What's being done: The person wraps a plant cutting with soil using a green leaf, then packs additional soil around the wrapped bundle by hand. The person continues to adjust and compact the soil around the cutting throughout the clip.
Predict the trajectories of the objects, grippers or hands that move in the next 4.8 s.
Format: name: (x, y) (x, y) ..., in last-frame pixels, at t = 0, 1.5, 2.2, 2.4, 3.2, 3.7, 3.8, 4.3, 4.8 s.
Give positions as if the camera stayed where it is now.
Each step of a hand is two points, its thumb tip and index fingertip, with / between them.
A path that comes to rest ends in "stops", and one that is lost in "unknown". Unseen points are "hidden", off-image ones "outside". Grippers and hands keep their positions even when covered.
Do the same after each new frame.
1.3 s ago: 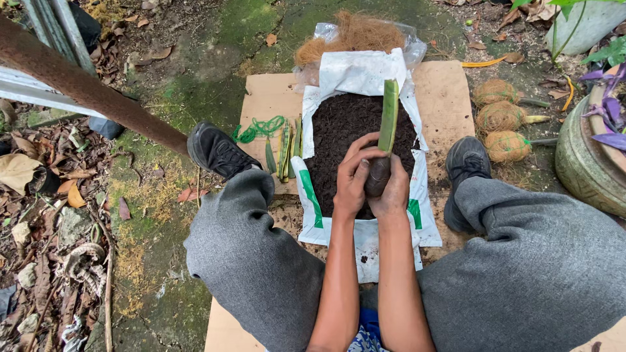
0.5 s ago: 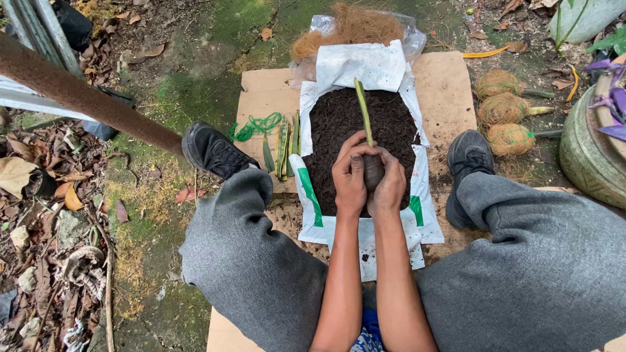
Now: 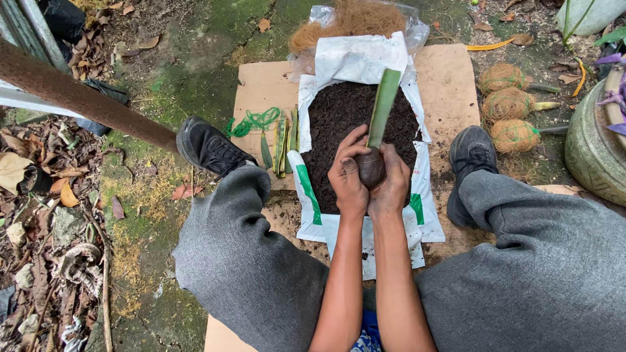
soil ball with green leaf cutting: (372, 162) (379, 164) (379, 160) (378, 163) (351, 162) (350, 167) (353, 167) (350, 167) (342, 167)
handful of dark soil: hidden hidden hidden hidden hidden (393, 166) (395, 163) (378, 161) (371, 167)
left hand: (347, 157)/(369, 149) (359, 152)/(386, 153) (360, 148)/(365, 132) (380, 152)/(379, 145) (357, 154)/(349, 155) (344, 155)/(350, 154) (346, 153)/(353, 153) (344, 154)/(352, 156) (334, 151)/(341, 151)
right hand: (394, 147)/(373, 142) (408, 153)/(379, 144) (407, 153)/(373, 139) (402, 149)/(380, 134) (367, 177)/(369, 164) (384, 163)/(391, 158) (384, 157)/(391, 153) (375, 157)/(380, 153) (381, 150)/(374, 161)

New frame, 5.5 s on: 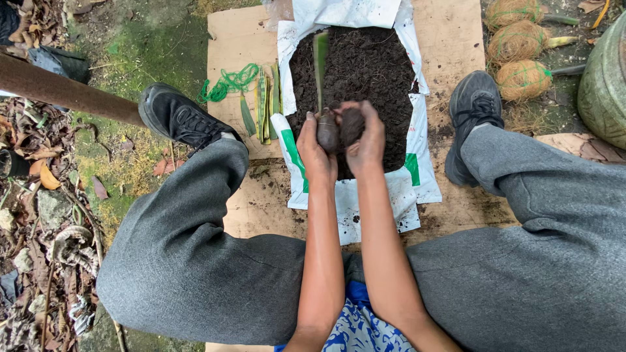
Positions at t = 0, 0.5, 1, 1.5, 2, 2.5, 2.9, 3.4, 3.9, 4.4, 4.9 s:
soil ball with green leaf cutting: (327, 129) (326, 126) (337, 127) (342, 131) (335, 131) (341, 130) (339, 134) (327, 136) (343, 128) (342, 128) (350, 126)
handful of dark soil: (351, 125) (340, 132) hidden hidden hidden hidden hidden hidden hidden hidden hidden
left hand: (309, 116)/(323, 111) (308, 112)/(306, 96) (328, 114)/(305, 102) (318, 118)/(317, 106) (322, 120)/(318, 106) (340, 118)/(315, 99) (321, 118)/(321, 109) (298, 119)/(308, 116) (351, 119)/(337, 104) (317, 113)/(322, 99) (339, 113)/(328, 97)
right hand: (369, 104)/(350, 104) (354, 110)/(333, 100) (344, 116)/(336, 109) (354, 112)/(338, 112) (349, 111)/(337, 112) (348, 111)/(339, 110) (353, 109)/(340, 111) (339, 113)/(326, 119) (361, 113)/(349, 117) (362, 107)/(343, 107) (362, 104)/(344, 107)

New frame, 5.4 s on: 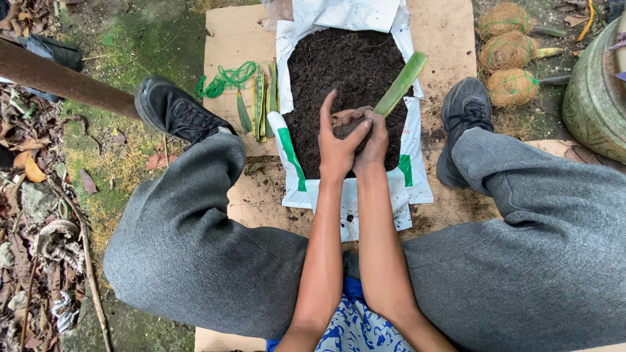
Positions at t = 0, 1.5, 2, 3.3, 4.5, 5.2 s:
soil ball with green leaf cutting: (355, 129) (352, 130) (345, 127) (342, 128) (332, 126) (323, 125)
left hand: (367, 124)/(335, 92) (340, 116)/(337, 101) (328, 112)/(329, 104) (321, 111)/(344, 103) (334, 114)/(330, 102) (297, 116)/(317, 97)
right hand: (369, 113)/(360, 117) (361, 113)/(355, 110) (356, 112)/(340, 106) (341, 110)/(343, 108) (361, 104)/(343, 112) (316, 123)/(322, 110)

